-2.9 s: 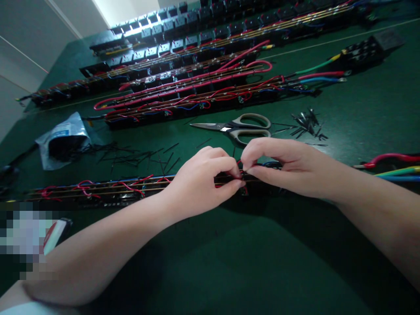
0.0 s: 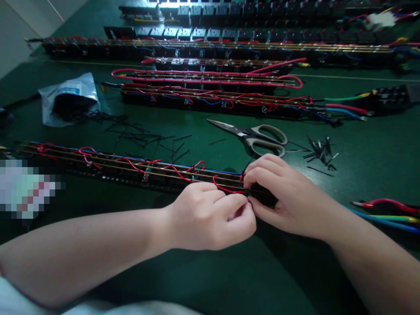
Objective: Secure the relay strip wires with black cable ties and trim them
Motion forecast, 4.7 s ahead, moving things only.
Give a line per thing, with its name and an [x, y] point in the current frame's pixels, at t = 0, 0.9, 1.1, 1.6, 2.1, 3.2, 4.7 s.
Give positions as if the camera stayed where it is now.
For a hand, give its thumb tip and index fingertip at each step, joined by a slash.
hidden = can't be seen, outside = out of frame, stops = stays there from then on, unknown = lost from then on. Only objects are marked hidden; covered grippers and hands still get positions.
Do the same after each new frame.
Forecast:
grey-handled scissors: [253, 136] [253, 136] [253, 136] [253, 136] [250, 135] [312, 177] [286, 186]
left hand: [245, 208]/[248, 209] [243, 209]/[242, 213] [243, 210]/[242, 214] [245, 209]/[243, 211] [241, 210]/[244, 212] [242, 217]/[246, 214] [243, 216]/[245, 218]
right hand: [249, 193]/[248, 192] [251, 191]/[252, 192] [250, 190]/[252, 192] [250, 190]/[250, 194] [263, 137]/[258, 129] [297, 198]/[311, 173] [271, 207]/[303, 193]

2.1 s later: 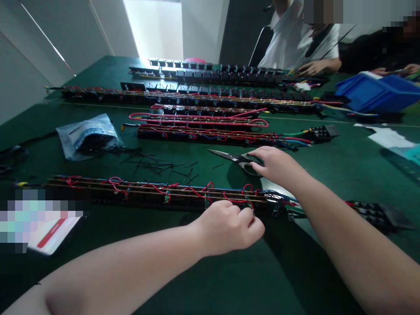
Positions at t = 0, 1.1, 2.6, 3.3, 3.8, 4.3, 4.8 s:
grey-handled scissors: [241, 160] [288, 189] [274, 197] [320, 212] [322, 228] [313, 227] [312, 229]
black cable tie: [251, 207] [250, 209] [249, 210] [250, 215] [253, 217] [252, 215] [250, 213]
left hand: [249, 217]/[251, 219] [251, 223]/[252, 222] [251, 222]/[252, 224] [246, 225]/[246, 226] [248, 226]/[246, 230] [252, 226]/[248, 227] [251, 226]/[247, 227]
right hand: [251, 162]/[247, 156] [283, 204]/[287, 186] [268, 214]/[286, 201] [315, 231]/[318, 218] [340, 241]/[329, 244] [318, 241]/[322, 244] [313, 242]/[320, 248]

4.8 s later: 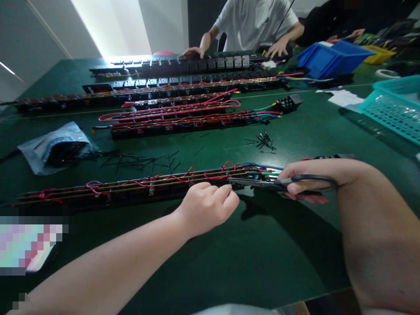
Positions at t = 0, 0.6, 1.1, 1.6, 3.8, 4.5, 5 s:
grey-handled scissors: [282, 183] [276, 188] [279, 200] [262, 186] hidden [238, 182] [242, 180]
left hand: [231, 193]/[229, 195] [228, 190]/[223, 195] [184, 155]/[182, 158] [164, 148]/[165, 151] [184, 196]/[187, 198] [184, 195]/[183, 198] [183, 193]/[183, 195]
right hand: [283, 192]/[293, 198] [272, 203]/[287, 198] [280, 218]/[289, 203] [248, 205]/[259, 193] unknown

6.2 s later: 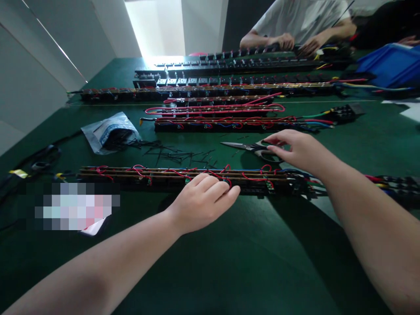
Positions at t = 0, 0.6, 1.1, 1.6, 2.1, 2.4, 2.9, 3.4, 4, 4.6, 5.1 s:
small bunch of black cable ties: hidden hidden hidden hidden [155, 145] [156, 137] [204, 136] [259, 210] [259, 210] [261, 207] [257, 209]
left hand: [229, 194]/[236, 189] [223, 175]/[225, 173] [186, 135]/[189, 137] [147, 143]/[149, 137] [150, 144]/[150, 147] [153, 140]/[153, 142] [204, 142]/[203, 142] [253, 205]/[246, 207] [247, 211]/[245, 207] [255, 205]/[263, 202] [288, 182]/[297, 185]
right hand: [268, 148]/[263, 145] [283, 159]/[274, 163] [284, 159]/[274, 165] stops

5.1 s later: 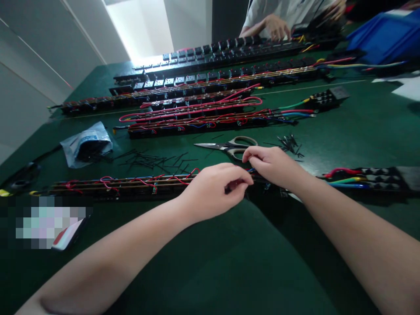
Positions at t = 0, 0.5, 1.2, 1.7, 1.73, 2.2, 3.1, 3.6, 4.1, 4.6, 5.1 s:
black cable tie: [248, 184] [247, 151] [257, 156] [270, 171] [270, 171] [259, 173] [258, 173] stops
left hand: [242, 182]/[253, 184] [241, 152]/[246, 153] [247, 161]/[252, 163] [252, 169]/[249, 179] [252, 169]/[249, 180] [252, 169]/[252, 172] [251, 169]/[258, 174] [250, 170]/[256, 176] [249, 168]/[252, 176] [248, 168]/[252, 178] [246, 167]/[249, 173]
right hand: [250, 158]/[244, 164] [250, 158]/[251, 155] [263, 152]/[267, 150] [287, 169]/[290, 164] [287, 171]/[290, 165] [275, 177]/[273, 177] [268, 182]/[269, 188] [266, 174]/[262, 175] [266, 175]/[261, 175] [267, 179]/[265, 180] [265, 178]/[262, 178]

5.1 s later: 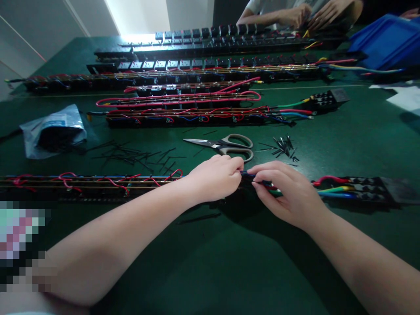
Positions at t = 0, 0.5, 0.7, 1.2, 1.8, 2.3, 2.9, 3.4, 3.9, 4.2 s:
left hand: [237, 169]/[240, 175] [235, 165]/[244, 171] [236, 166]/[245, 169] [241, 170]/[250, 168] [242, 170]/[250, 173] [242, 171]/[251, 174] [242, 172]/[256, 171] [240, 172]/[257, 170] [239, 171]/[245, 173] [241, 173]/[248, 174]
right hand: [257, 183]/[254, 183] [255, 183]/[253, 183] [255, 181]/[252, 182] [254, 178]/[252, 176] [254, 176]/[253, 176] [255, 177]/[252, 177] [256, 177]/[254, 174] [258, 175]/[250, 171] [258, 175]/[255, 177] [260, 175]/[257, 178]

